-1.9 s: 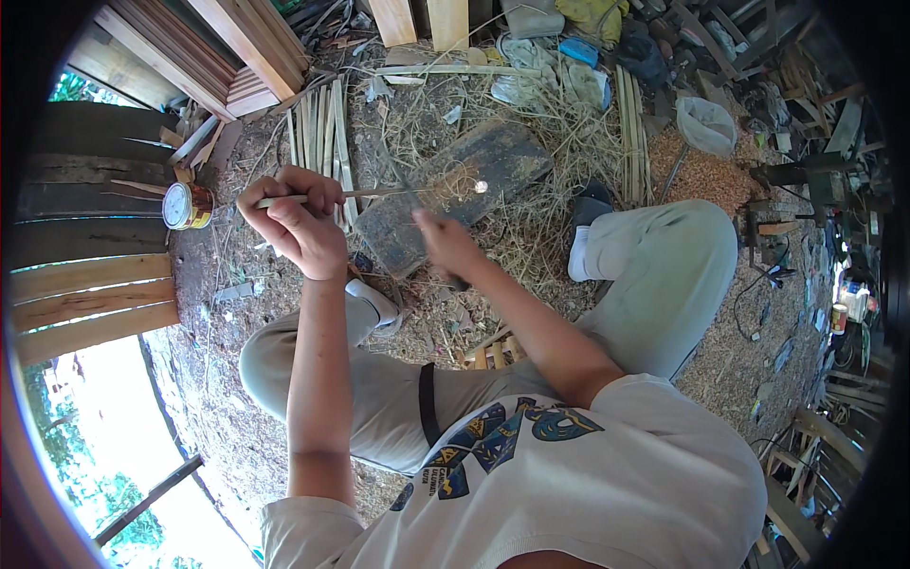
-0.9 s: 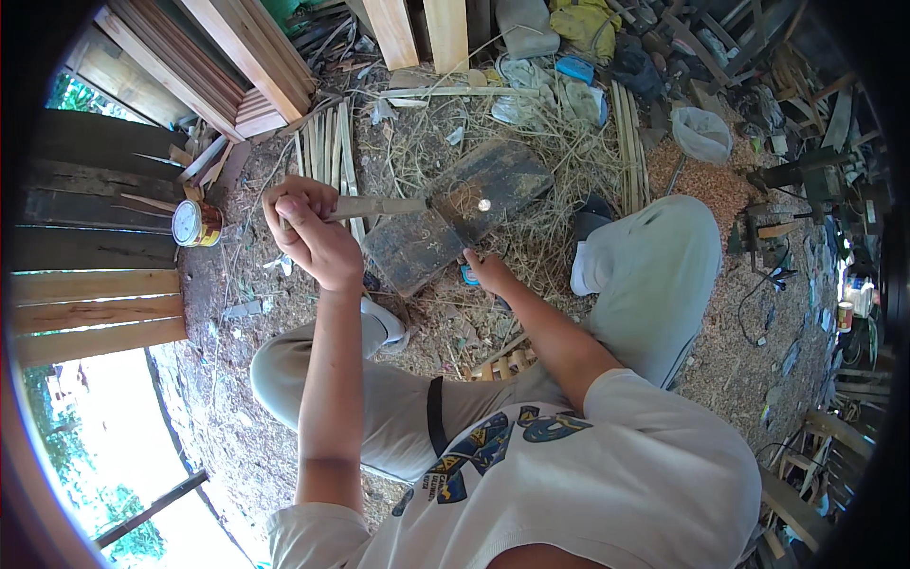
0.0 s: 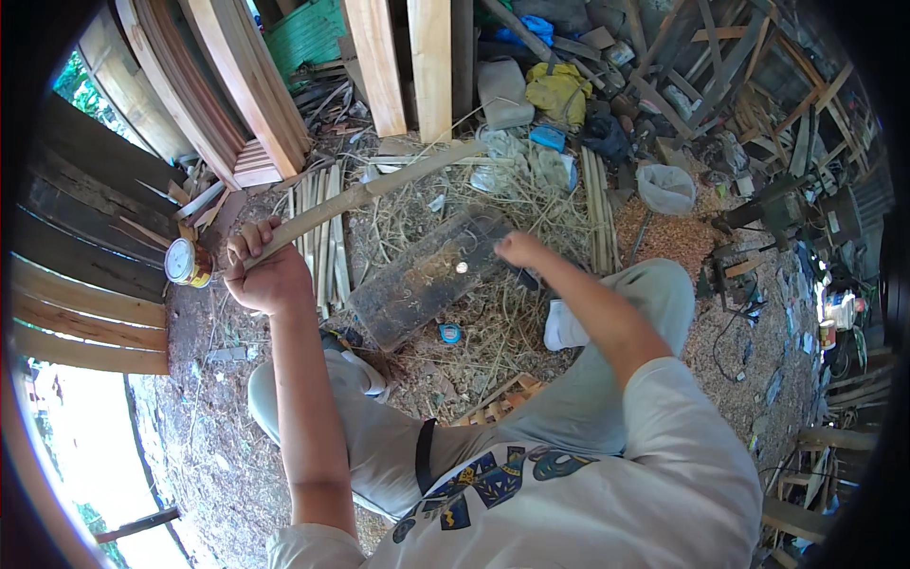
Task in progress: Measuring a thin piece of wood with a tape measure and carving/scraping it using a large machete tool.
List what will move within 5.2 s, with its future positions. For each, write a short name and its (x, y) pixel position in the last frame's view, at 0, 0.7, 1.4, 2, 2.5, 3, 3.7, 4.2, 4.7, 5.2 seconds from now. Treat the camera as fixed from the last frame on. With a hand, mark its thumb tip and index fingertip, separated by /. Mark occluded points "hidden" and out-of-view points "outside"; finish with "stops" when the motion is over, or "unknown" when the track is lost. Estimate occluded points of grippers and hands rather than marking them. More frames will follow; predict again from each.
thin wooden strip: (358, 193) (514, 134) (488, 155) (476, 159) (450, 191) (389, 213) (343, 251) (348, 221) (350, 205) (380, 233)
pink and blue tape measure: (449, 333) (449, 333) (449, 333) (449, 333) (449, 333) (449, 333) (444, 333) (446, 340) (461, 304) (453, 163)
left hand: (236, 267)/(244, 259) (362, 224)/(368, 226) (452, 214)/(449, 201) (447, 219)/(438, 219) (408, 184)/(400, 181) (382, 180)/(373, 181) (338, 230)/(329, 224) (349, 222)/(349, 215) (350, 205)/(352, 203) (352, 196)/(381, 180)
right hand: (489, 241)/(502, 235) (545, 93)/(536, 97) (506, 108)/(499, 115) (484, 120)/(479, 126) (448, 177)/(449, 177) (414, 222)/(421, 216) (451, 341)/(449, 330) (450, 334)/(447, 328) (466, 318)/(455, 295) (453, 161)/(440, 152)

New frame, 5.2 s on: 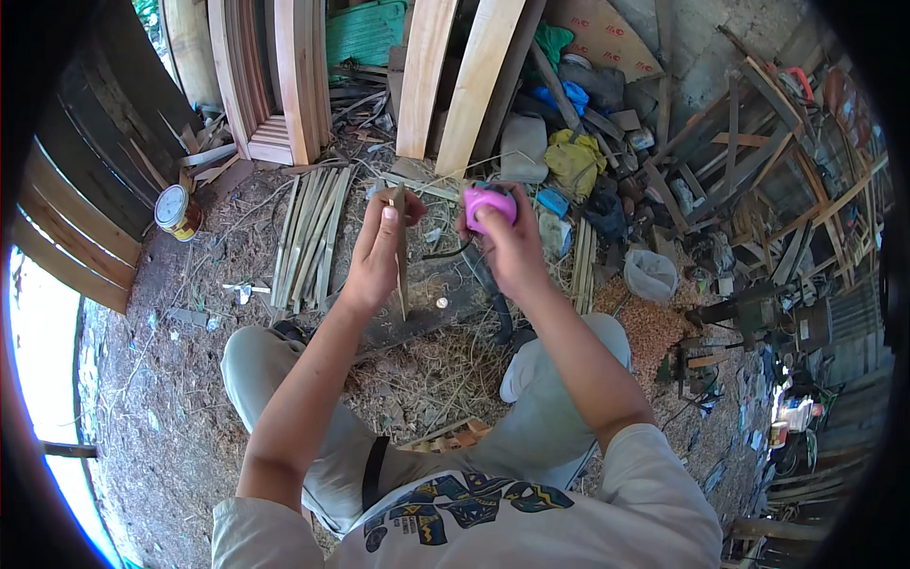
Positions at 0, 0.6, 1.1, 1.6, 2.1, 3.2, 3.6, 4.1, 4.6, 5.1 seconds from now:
thin wooden strip: (401, 249) (420, 256) (423, 226) (425, 221) (415, 217) (357, 216) (367, 243) (374, 234) (373, 241) (369, 242)
pink and blue tape measure: (489, 208) (481, 211) (465, 216) (455, 224) (446, 231) (399, 263) (388, 266) (399, 254) (405, 274) (406, 279)
left hand: (388, 207)/(416, 201) (411, 212)/(434, 199) (428, 220)/(437, 208) (422, 228)/(432, 217) (412, 223)/(422, 206) (373, 205)/(386, 198) (351, 198)/(368, 205) (377, 211)/(371, 197) (376, 225)/(357, 214) (394, 266)/(385, 269)
right hand: (488, 206)/(477, 193) (457, 231)/(482, 188) (447, 234)/(463, 194) (449, 240)/(445, 212) (447, 249)/(424, 215) (397, 281)/(383, 252) (388, 284)/(372, 254) (391, 271)/(402, 241) (397, 289)/(407, 262) (397, 292)/(408, 272)

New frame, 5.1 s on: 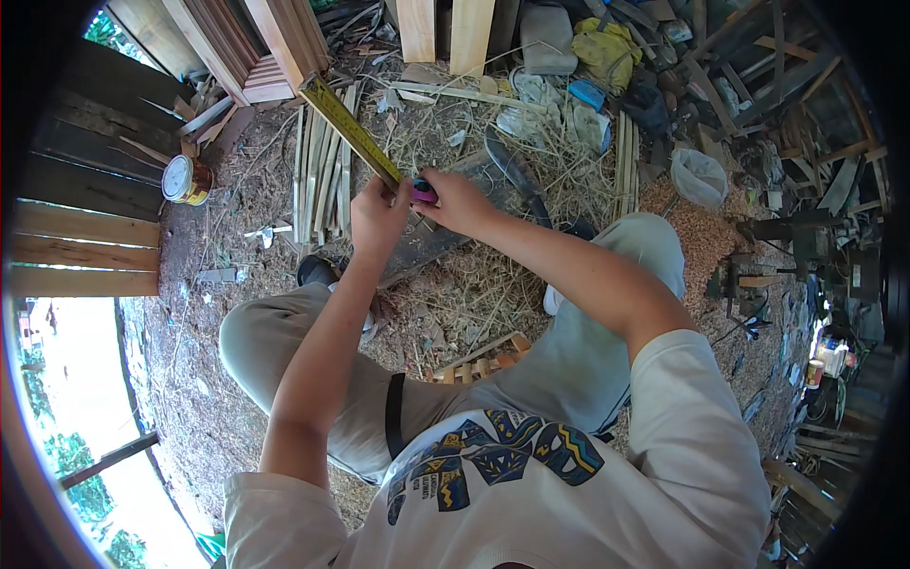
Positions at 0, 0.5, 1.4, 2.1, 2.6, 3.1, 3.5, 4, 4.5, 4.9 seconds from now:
thin wooden strip: (373, 159) (356, 155) (314, 139) (337, 123) (347, 123) (341, 125) (338, 133) (337, 133) (336, 134) (418, 112)
pink and blue tape measure: (422, 192) (418, 182) (481, 109) (540, 90) (550, 88) (546, 101) (544, 107) (543, 104) (557, 89) (529, 92)
left hand: (406, 181)/(397, 185) (395, 170)/(389, 190) (302, 127)/(319, 126) (285, 128)/(307, 123) (293, 130)/(312, 127) (301, 133)/(318, 130) (306, 131)/(319, 127) (308, 132)/(319, 127) (327, 131)/(333, 129) (422, 141)/(429, 145)
right hand: (416, 208)/(425, 184) (419, 199)/(425, 176) (490, 128)/(471, 87) (551, 108)/(537, 69) (556, 108)/(541, 70) (553, 120)/(539, 82) (550, 127)/(538, 91) (550, 126)/(539, 88) (557, 106)/(559, 68) (520, 105)/(549, 71)

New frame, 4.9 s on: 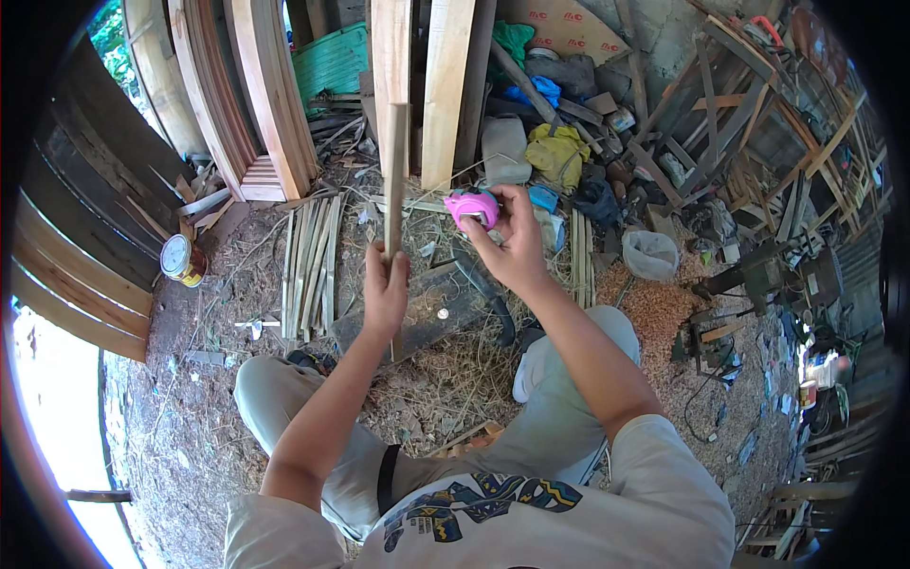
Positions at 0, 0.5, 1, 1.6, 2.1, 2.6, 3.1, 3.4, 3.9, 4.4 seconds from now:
thin wooden strip: (394, 228) (426, 255) (419, 257) (420, 258) (413, 243) (395, 236) (363, 254) (344, 249) (336, 232) (329, 239)
pink and blue tape measure: (473, 211) (502, 191) (500, 201) (481, 226) (451, 232) (421, 252) (404, 283) (402, 289) (428, 264) (491, 244)
left hand: (396, 252)/(402, 255) (420, 272)/(427, 279) (413, 270)/(415, 272) (413, 278)/(418, 285) (407, 259)/(424, 271) (388, 235)/(414, 237) (328, 221)/(361, 225) (312, 223)/(340, 225) (334, 218)/(338, 214) (279, 219)/(285, 219)
right hand: (466, 222)/(488, 192) (492, 200)/(519, 168) (484, 211)/(489, 176) (470, 240)/(473, 169) (446, 246)/(439, 184) (419, 265)/(410, 212) (407, 299)/(397, 253) (407, 306)/(400, 267) (437, 284)/(422, 243) (501, 261)/(478, 229)

